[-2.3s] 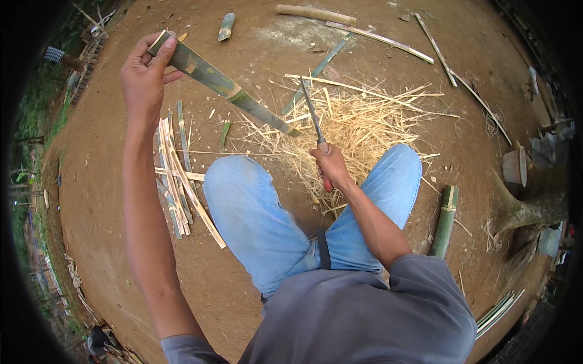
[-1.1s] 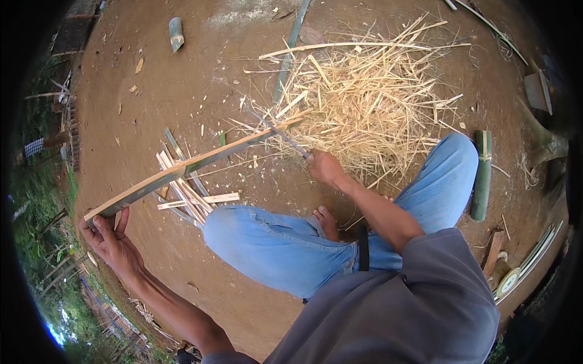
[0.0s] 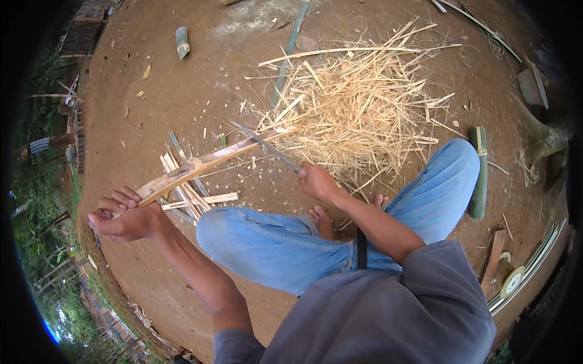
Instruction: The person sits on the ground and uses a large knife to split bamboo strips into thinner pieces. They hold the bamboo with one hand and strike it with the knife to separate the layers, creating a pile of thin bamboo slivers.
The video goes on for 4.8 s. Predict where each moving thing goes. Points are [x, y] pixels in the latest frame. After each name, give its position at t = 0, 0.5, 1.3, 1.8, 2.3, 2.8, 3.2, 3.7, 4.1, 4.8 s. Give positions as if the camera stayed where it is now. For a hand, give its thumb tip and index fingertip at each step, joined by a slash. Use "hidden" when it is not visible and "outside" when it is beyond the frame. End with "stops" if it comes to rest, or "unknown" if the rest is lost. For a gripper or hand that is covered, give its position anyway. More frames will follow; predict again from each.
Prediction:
wide bamboo strip, green outside and pale inside: [196, 167] [212, 127] [206, 164] outside outside outside outside [118, 316] [147, 224] [181, 141]
large knife with red handle: [274, 151] [274, 133] [312, 142] [217, 337] [226, 351] [223, 350] outside [186, 256] [246, 172] [287, 121]
left hand: [89, 213]/[111, 215] [107, 157]/[124, 158] [98, 220]/[109, 214] unknown
right hand: [303, 176]/[305, 174] [302, 150]/[304, 146] [316, 162]/[321, 164] [227, 344]/[232, 343] [240, 356]/[244, 357] [234, 355]/[239, 355] outside [214, 282]/[222, 276] [266, 199]/[272, 193] [294, 144]/[296, 138]

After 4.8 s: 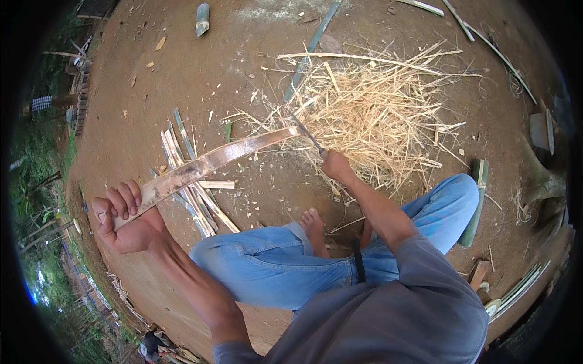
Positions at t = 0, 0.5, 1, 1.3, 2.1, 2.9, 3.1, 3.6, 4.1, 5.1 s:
wide bamboo strip, green outside and pale inside: [202, 166] [229, 136] [251, 115] [252, 112] [265, 112] [278, 111] [281, 115] [289, 127] [297, 130] [206, 199]
large knife with red handle: [311, 137] [297, 134] [321, 118] [327, 113] [297, 128] [334, 116] [340, 117] [336, 132] [340, 125] [295, 177]
left hand: [100, 217]/[107, 221] [122, 182]/[127, 186] [143, 139]/[152, 145] [152, 138]/[160, 143] [165, 144]/[166, 152] [184, 134]/[185, 142] [181, 150]/[182, 158] [183, 181]/[182, 183] [194, 186]/[193, 191] [81, 275]/[93, 250]
right hand: [315, 164]/[318, 157] [322, 159]/[323, 152] [333, 143]/[335, 137] [332, 135]/[335, 133] [332, 145]/[330, 139] [347, 139]/[347, 134] [352, 146]/[352, 141] [362, 153]/[362, 154] [366, 148]/[365, 148] [326, 216]/[329, 208]

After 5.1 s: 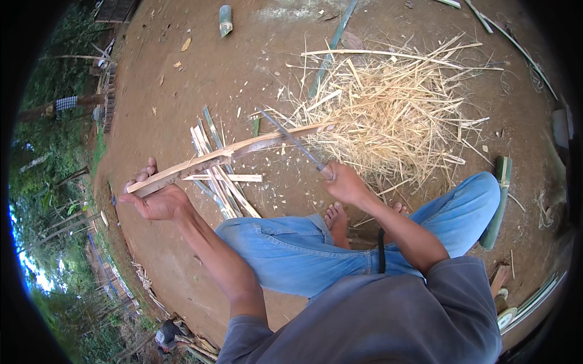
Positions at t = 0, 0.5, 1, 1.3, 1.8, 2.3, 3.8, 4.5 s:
wide bamboo strip, green outside and pale inside: [224, 155] [226, 198] [169, 314] [164, 362] [204, 343] [220, 280] [179, 201] hidden
large knife with red handle: [300, 147] [242, 204] [180, 285] [221, 280] [258, 265] [235, 243] [306, 175] hidden
left hand: [121, 201]/[136, 183] [127, 251]/[130, 231] [106, 317]/[103, 305] [110, 351]/[107, 341] [133, 353]/[120, 337] [158, 312]/[140, 299] [125, 225]/[117, 215] unknown
right hand: [326, 181]/[329, 175] [289, 240]/[289, 224] [252, 326]/[256, 310] [274, 331]/[285, 322] [305, 317]/[308, 304] [310, 273]/[311, 263] [311, 201]/[319, 200] unknown

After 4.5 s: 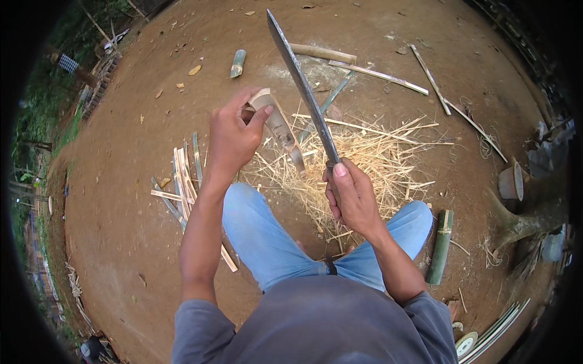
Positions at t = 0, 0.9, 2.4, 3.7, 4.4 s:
wide bamboo strip, green outside and pale inside: [282, 132] [343, 143] [493, 232] [398, 150] [332, 127]
large knife with red handle: [312, 109] [353, 109] [495, 235] [385, 158] [357, 159]
left hand: [269, 108]/[262, 94] [340, 125]/[333, 107] [547, 158]/[558, 135] [385, 151]/[379, 150] [298, 113]/[291, 110]
right hand: [337, 165]/[329, 185] [381, 176]/[368, 197] [496, 269]/[480, 278] [394, 177]/[392, 186] [360, 166]/[361, 179]

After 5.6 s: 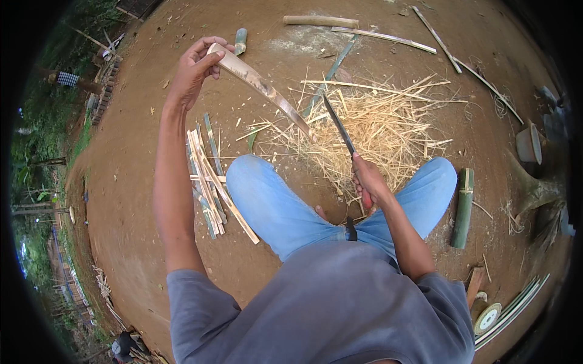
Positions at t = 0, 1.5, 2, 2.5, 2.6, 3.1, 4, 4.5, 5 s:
wide bamboo strip, green outside and pale inside: [266, 89] [335, 99] [331, 86] [333, 82] [333, 83] [334, 78] [331, 82] stops
large knife with red handle: [347, 142] [320, 111] [341, 101] [329, 102] [345, 102] [355, 106] [364, 104] [371, 110] [360, 104]
left hand: [222, 52]/[227, 41] [310, 99]/[298, 93] [311, 88]/[297, 84] [318, 80]/[303, 79] [315, 79]/[301, 79] [313, 71]/[300, 71] [304, 64]/[299, 67] [300, 64]/[295, 66] [308, 63]/[302, 65]
right hand: [357, 154]/[354, 172] [340, 122]/[343, 129] [346, 114]/[351, 126] [346, 111]/[348, 120] [349, 111]/[352, 121] [357, 112]/[359, 122] [367, 109]/[368, 119] [372, 113]/[372, 123] [371, 110]/[371, 119]

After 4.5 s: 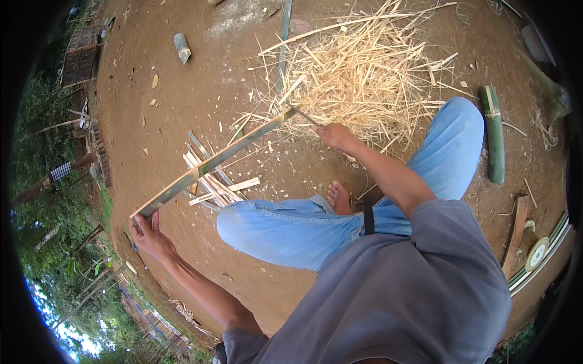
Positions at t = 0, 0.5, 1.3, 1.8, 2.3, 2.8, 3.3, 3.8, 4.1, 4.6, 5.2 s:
wide bamboo strip, green outside and pale inside: [203, 168] [209, 161] [213, 151] [154, 162] [206, 138] [196, 133] [195, 148] [187, 158] [204, 132] [211, 119] [217, 127]
large knife with red handle: [311, 121] [286, 127] [281, 124] [317, 99] [282, 110] [284, 103] [288, 118] [267, 127] [287, 100] [302, 93] [273, 94]
left hand: [136, 218]/[138, 213] [139, 208]/[142, 206] [144, 208]/[143, 202] [77, 249]/[86, 236] [120, 208]/[140, 197] [113, 199]/[128, 185] [117, 214]/[131, 202] [108, 220]/[123, 206] [121, 192]/[139, 179] [135, 163]/[151, 154] [146, 173]/[161, 163]
right hand: [313, 130]/[324, 139] [308, 128]/[318, 136] [299, 132]/[308, 141] [322, 108]/[334, 124] [294, 124]/[308, 130] [294, 115]/[307, 122] [302, 129]/[314, 138] [284, 139]/[299, 145] [290, 113]/[304, 121] [304, 100]/[315, 109] [284, 106]/[294, 110]

